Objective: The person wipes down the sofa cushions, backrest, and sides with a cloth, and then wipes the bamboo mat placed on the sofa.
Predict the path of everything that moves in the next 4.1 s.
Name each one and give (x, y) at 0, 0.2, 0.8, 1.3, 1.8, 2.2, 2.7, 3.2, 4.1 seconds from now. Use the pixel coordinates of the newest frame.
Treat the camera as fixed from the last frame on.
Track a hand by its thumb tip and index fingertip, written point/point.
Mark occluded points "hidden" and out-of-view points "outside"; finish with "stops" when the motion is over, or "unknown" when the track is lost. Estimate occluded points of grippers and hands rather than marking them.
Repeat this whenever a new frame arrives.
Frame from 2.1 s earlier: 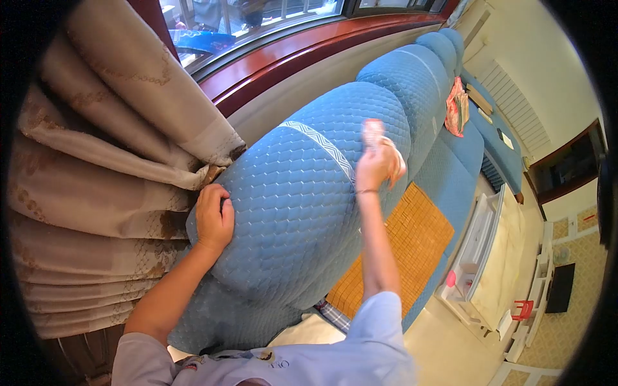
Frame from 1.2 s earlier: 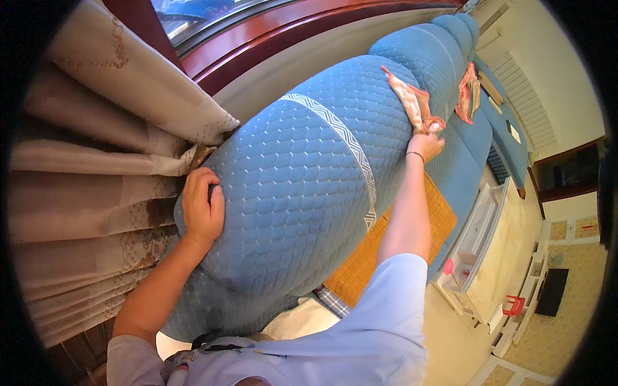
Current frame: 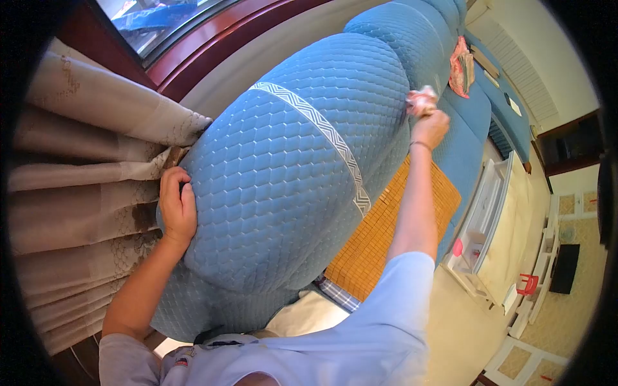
pink and white wiping cloth: (422, 101) (414, 111) (368, 191) (287, 233) (307, 238) (344, 230) (320, 254) (324, 203) (337, 132)
right hand: (425, 114)/(428, 111) (405, 111)/(408, 113) (364, 190)/(366, 186) (294, 238)/(297, 230) (280, 246)/(286, 235) (355, 217)/(352, 211) (317, 258)/(325, 240) (325, 205)/(328, 207) (334, 124)/(340, 117)

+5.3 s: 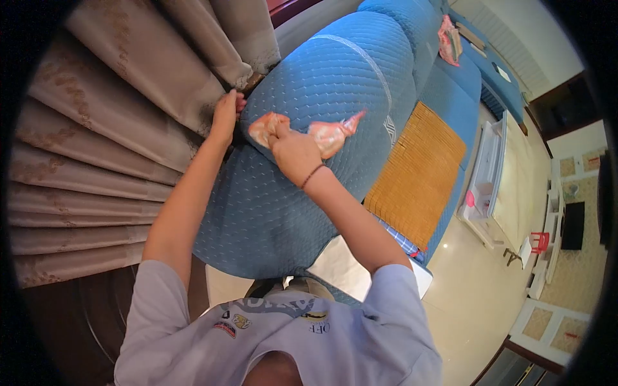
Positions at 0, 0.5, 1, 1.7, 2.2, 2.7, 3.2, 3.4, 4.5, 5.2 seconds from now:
pink and white wiping cloth: (309, 135) (289, 134) (227, 135) (266, 164) (334, 220) (357, 228) (341, 208) (367, 176) (389, 155) (395, 159)
left hand: (233, 91)/(244, 96) (200, 145)/(210, 143) (222, 185)/(223, 183) (226, 185)/(226, 183) (261, 132)/(263, 130) (338, 77)/(329, 62) (339, 82)/(332, 66) stops
right hand: (278, 141)/(274, 127) (241, 133)/(240, 124) (232, 150)/(232, 140) (274, 176)/(275, 170) (319, 208)/(320, 202) (371, 218)/(367, 215) (352, 203)/(350, 199) (375, 171)/(372, 169) (381, 161)/(383, 159) (383, 164)/(384, 159)

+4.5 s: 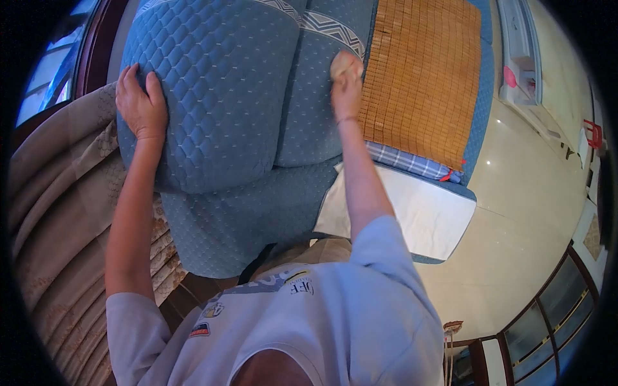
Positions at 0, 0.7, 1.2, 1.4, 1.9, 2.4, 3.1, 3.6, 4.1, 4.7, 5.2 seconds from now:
pink and white wiping cloth: (346, 66) (374, 58) (358, 134) (355, 144) (287, 155) (312, 61) (308, 15) (369, 72) (364, 34) outside (134, 0)
right hand: (336, 81)/(340, 74) (358, 71)/(359, 64) (339, 151)/(350, 136) (335, 151)/(339, 146) (287, 159)/(290, 148) (291, 90)/(294, 81) (305, 28)/(303, 20) (368, 60)/(371, 59) (356, 40)/(360, 41) (215, 3)/outside (132, 6)/(137, 5)

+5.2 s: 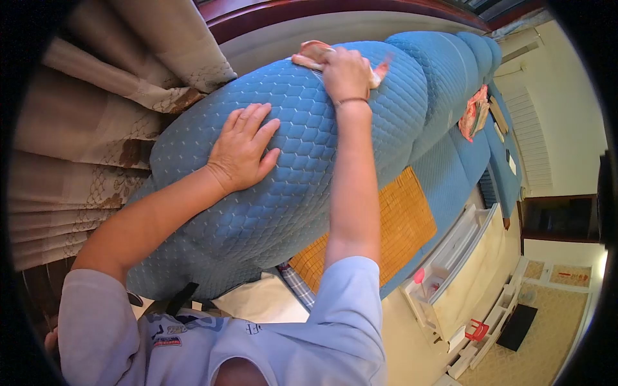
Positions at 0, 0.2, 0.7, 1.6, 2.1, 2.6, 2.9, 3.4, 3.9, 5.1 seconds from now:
pink and white wiping cloth: (333, 60) (361, 87) (352, 195) (380, 169) (435, 80) (408, 155) (361, 190) (368, 122) (372, 115) (301, 234)
right hand: (327, 63)/(325, 63) (371, 106)/(367, 102) (358, 192)/(356, 190) (372, 171)/(380, 159) (427, 100)/(430, 82) (405, 150)/(403, 147) (352, 194)/(357, 184) (364, 145)/(358, 121) (351, 120)/(347, 98) (280, 248)/(290, 235)

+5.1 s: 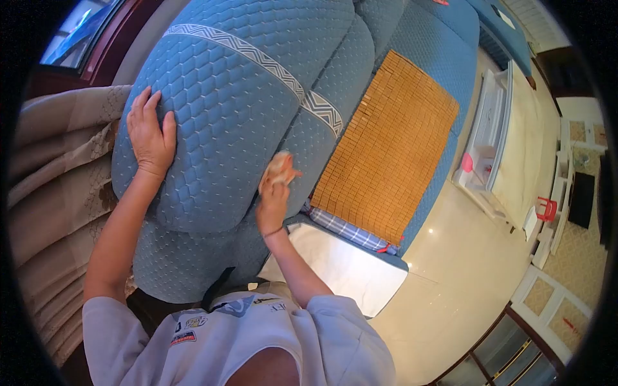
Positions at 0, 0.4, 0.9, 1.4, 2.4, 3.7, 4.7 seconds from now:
pink and white wiping cloth: (279, 171) (313, 148) (351, 116) (349, 66) (360, 107) (367, 41) (381, 65)
right hand: (266, 196)/(267, 178) (329, 139)/(325, 126) (342, 127)/(342, 117) (349, 90)/(344, 74) (360, 99)/(358, 99) (351, 42)/(346, 37) (378, 55)/(373, 53)

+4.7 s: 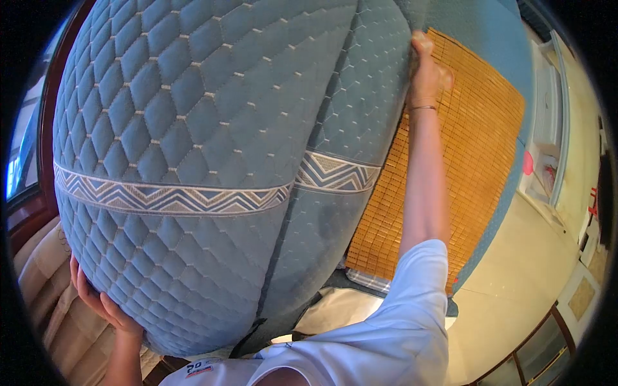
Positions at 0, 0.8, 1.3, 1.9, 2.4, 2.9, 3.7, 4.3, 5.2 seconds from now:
pink and white wiping cloth: (428, 60) (412, 105) (420, 67) (415, 28) (389, 70) (315, 265) (287, 378) outside outside
right hand: (421, 44)/(411, 40) (409, 100)/(406, 95) (401, 86)/(406, 75) (421, 22)/(408, 18) (344, 75)/(339, 60) (264, 287)/(271, 265) (293, 384)/(289, 373) outside outside

